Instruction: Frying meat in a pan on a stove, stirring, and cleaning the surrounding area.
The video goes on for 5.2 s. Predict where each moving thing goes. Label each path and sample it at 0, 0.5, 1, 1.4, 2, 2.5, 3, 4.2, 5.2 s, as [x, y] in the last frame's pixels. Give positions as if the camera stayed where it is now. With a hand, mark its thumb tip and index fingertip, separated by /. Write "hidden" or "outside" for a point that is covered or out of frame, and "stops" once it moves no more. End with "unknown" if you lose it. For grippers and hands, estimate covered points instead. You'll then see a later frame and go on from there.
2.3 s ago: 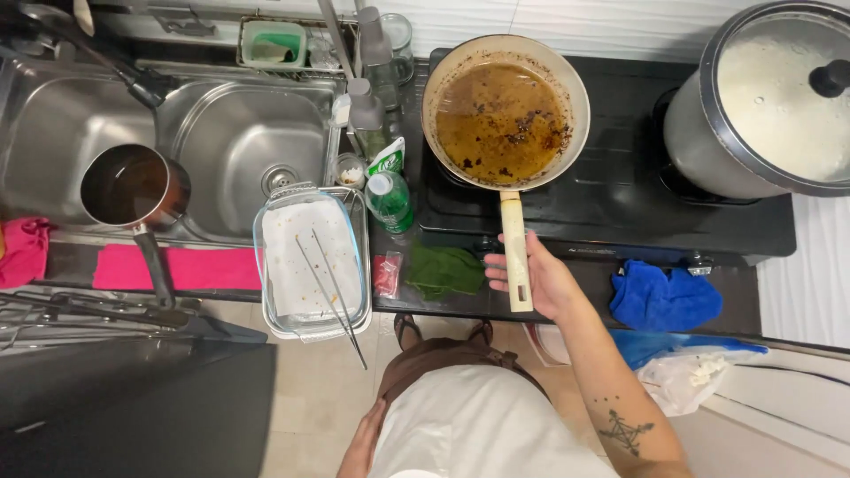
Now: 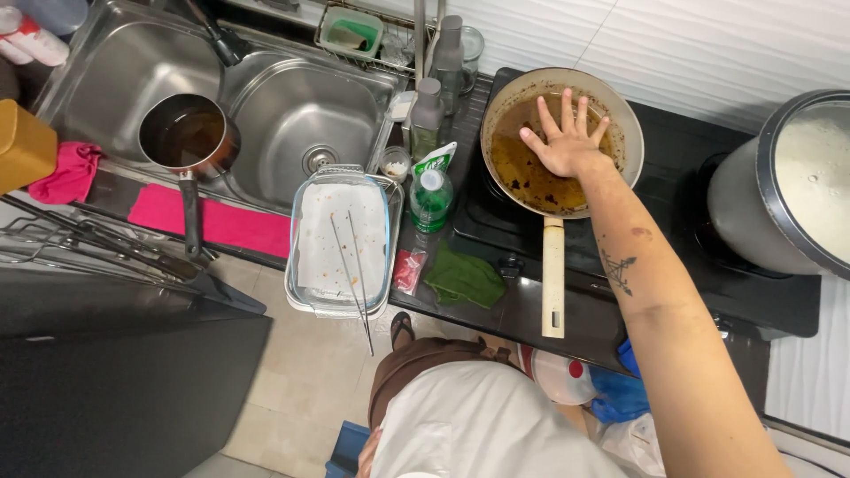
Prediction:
right hand: [521, 130]/[540, 102] [520, 132]/[537, 106] [555, 120]/[557, 147] [670, 224]/[646, 255] [618, 433]/[598, 443] [615, 474]/outside [571, 476]/[563, 475] [583, 470]/[572, 471] [587, 465]/[575, 469]

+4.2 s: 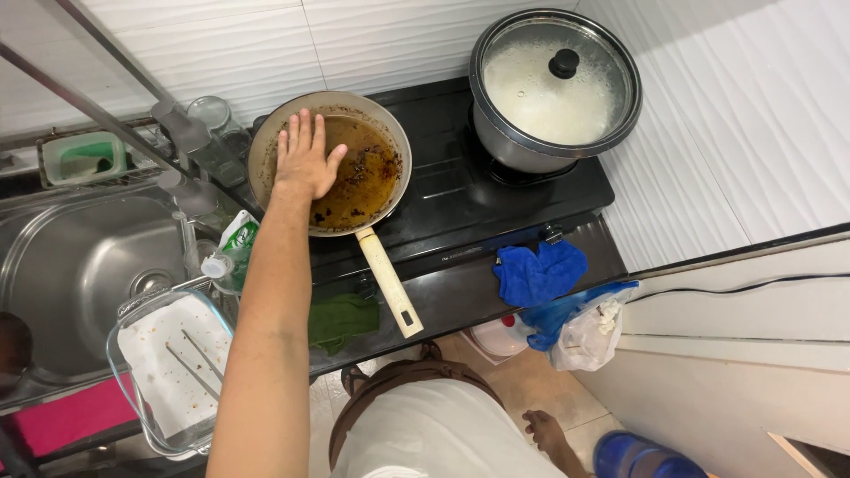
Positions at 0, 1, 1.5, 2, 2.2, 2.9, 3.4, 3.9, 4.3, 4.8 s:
left hand: [347, 144]/[321, 114] [367, 159]/[338, 127] [365, 128]/[331, 104] [314, 158]/[334, 132] [357, 171]/[347, 180] [269, 402]/[271, 436] outside [91, 463]/[143, 425] outside/[146, 450] outside
right hand: [528, 413]/[523, 419] [530, 405]/[526, 414] [525, 403]/[522, 408] [517, 377]/[512, 383] [497, 328]/[496, 339] [248, 210]/[249, 173] [361, 218]/[371, 222] [366, 274]/[363, 273] [365, 283]/[364, 276] [429, 277]/[426, 270]

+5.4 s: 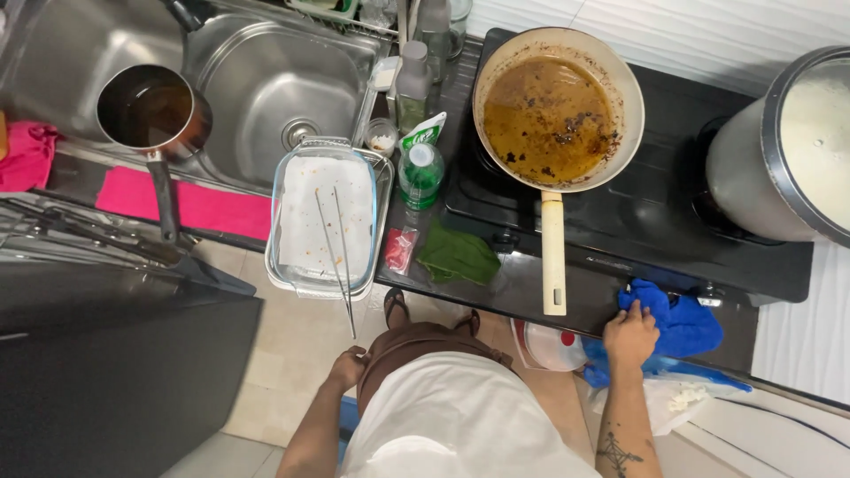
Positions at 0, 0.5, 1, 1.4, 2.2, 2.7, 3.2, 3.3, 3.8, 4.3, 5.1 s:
left hand: [369, 353]/[365, 352] [396, 348]/[387, 355] [436, 310]/[429, 304] [420, 273]/[400, 246] [413, 259]/[409, 248] [572, 291]/[564, 284] [577, 292]/[572, 283] [577, 293]/[571, 283] [540, 371]/[539, 351] [480, 365]/[493, 361] [486, 366]/[503, 370]
right hand: [625, 314]/[640, 303] [619, 306]/[635, 303] [623, 313]/[641, 309] [624, 313]/[641, 310] [626, 311]/[645, 310] [624, 307]/[643, 306] [625, 308]/[646, 306] [625, 308]/[646, 306] [613, 298]/[625, 292] [516, 250]/[505, 259] [513, 360]/[515, 375]

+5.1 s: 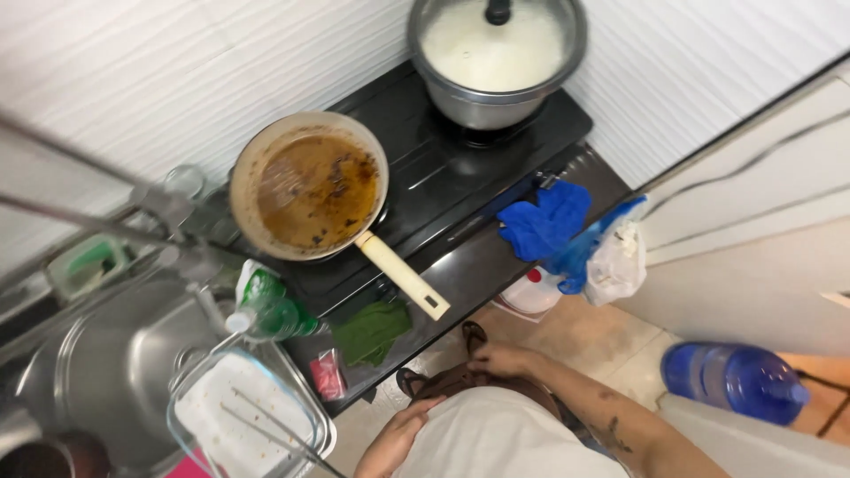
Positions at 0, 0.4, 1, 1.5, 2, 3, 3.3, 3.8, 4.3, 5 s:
green cloth: [371, 331] [376, 325] [500, 249] [454, 265] [377, 341] [416, 292] [457, 280] [530, 231] [609, 172] [454, 284]
blue microfiber cloth: [545, 222] [545, 222] [545, 222] [545, 222] [545, 222] [545, 222] [545, 222] [632, 239] [753, 363] [648, 212]
left hand: [426, 410]/[447, 395] [425, 344]/[403, 315] [515, 275]/[523, 265] [464, 346]/[467, 327] [410, 400]/[400, 381] [412, 424]/[419, 404] [455, 360]/[441, 330] [537, 246]/[515, 221] [615, 191]/[606, 163] [491, 288]/[457, 274]
right hand: [469, 365]/[482, 373] [604, 431]/[603, 434] [599, 372]/[595, 374] [456, 286]/[449, 256] [402, 347]/[380, 342] [422, 315]/[416, 291] [507, 255]/[509, 234] [674, 253]/[675, 232] [792, 372]/[782, 368] [680, 210]/[678, 197]

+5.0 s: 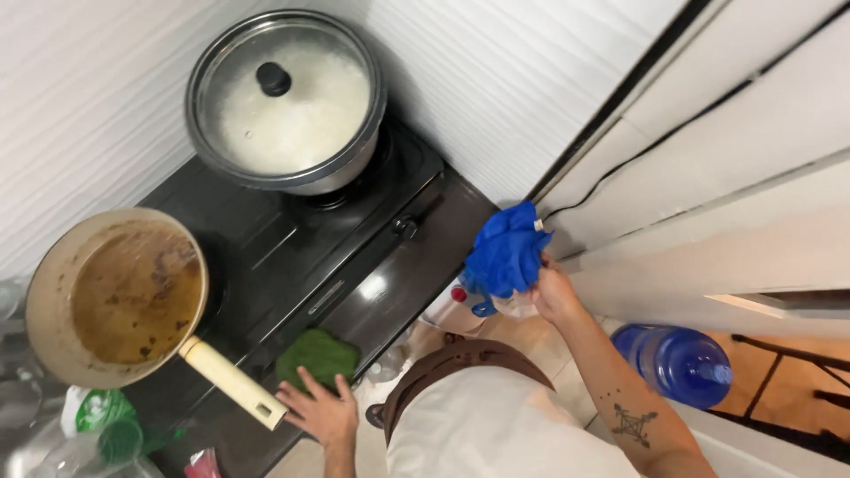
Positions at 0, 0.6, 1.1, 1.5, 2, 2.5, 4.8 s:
green cloth: [317, 361] [280, 389] stops
blue microfiber cloth: [507, 252] [480, 268] [577, 412] outside [795, 437] [748, 397] hidden
left hand: [341, 372]/[301, 364] [409, 396]/[403, 381] [603, 477]/[611, 403] outside outside/[847, 442] [804, 397]/[777, 362] unknown
right hand: [520, 261]/[518, 245] [515, 281]/[503, 271] outside outside outside/[825, 419] [847, 455]/[839, 427] [735, 360]/[734, 359]

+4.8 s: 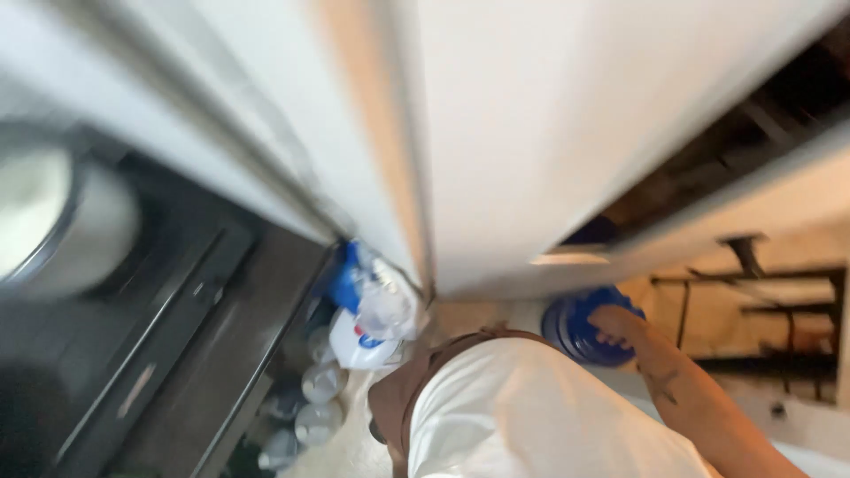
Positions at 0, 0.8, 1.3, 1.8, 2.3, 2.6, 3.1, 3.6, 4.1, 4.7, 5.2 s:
right hand: [586, 319]/[591, 318] [398, 445]/[405, 448] outside outside outside outside outside outside unknown

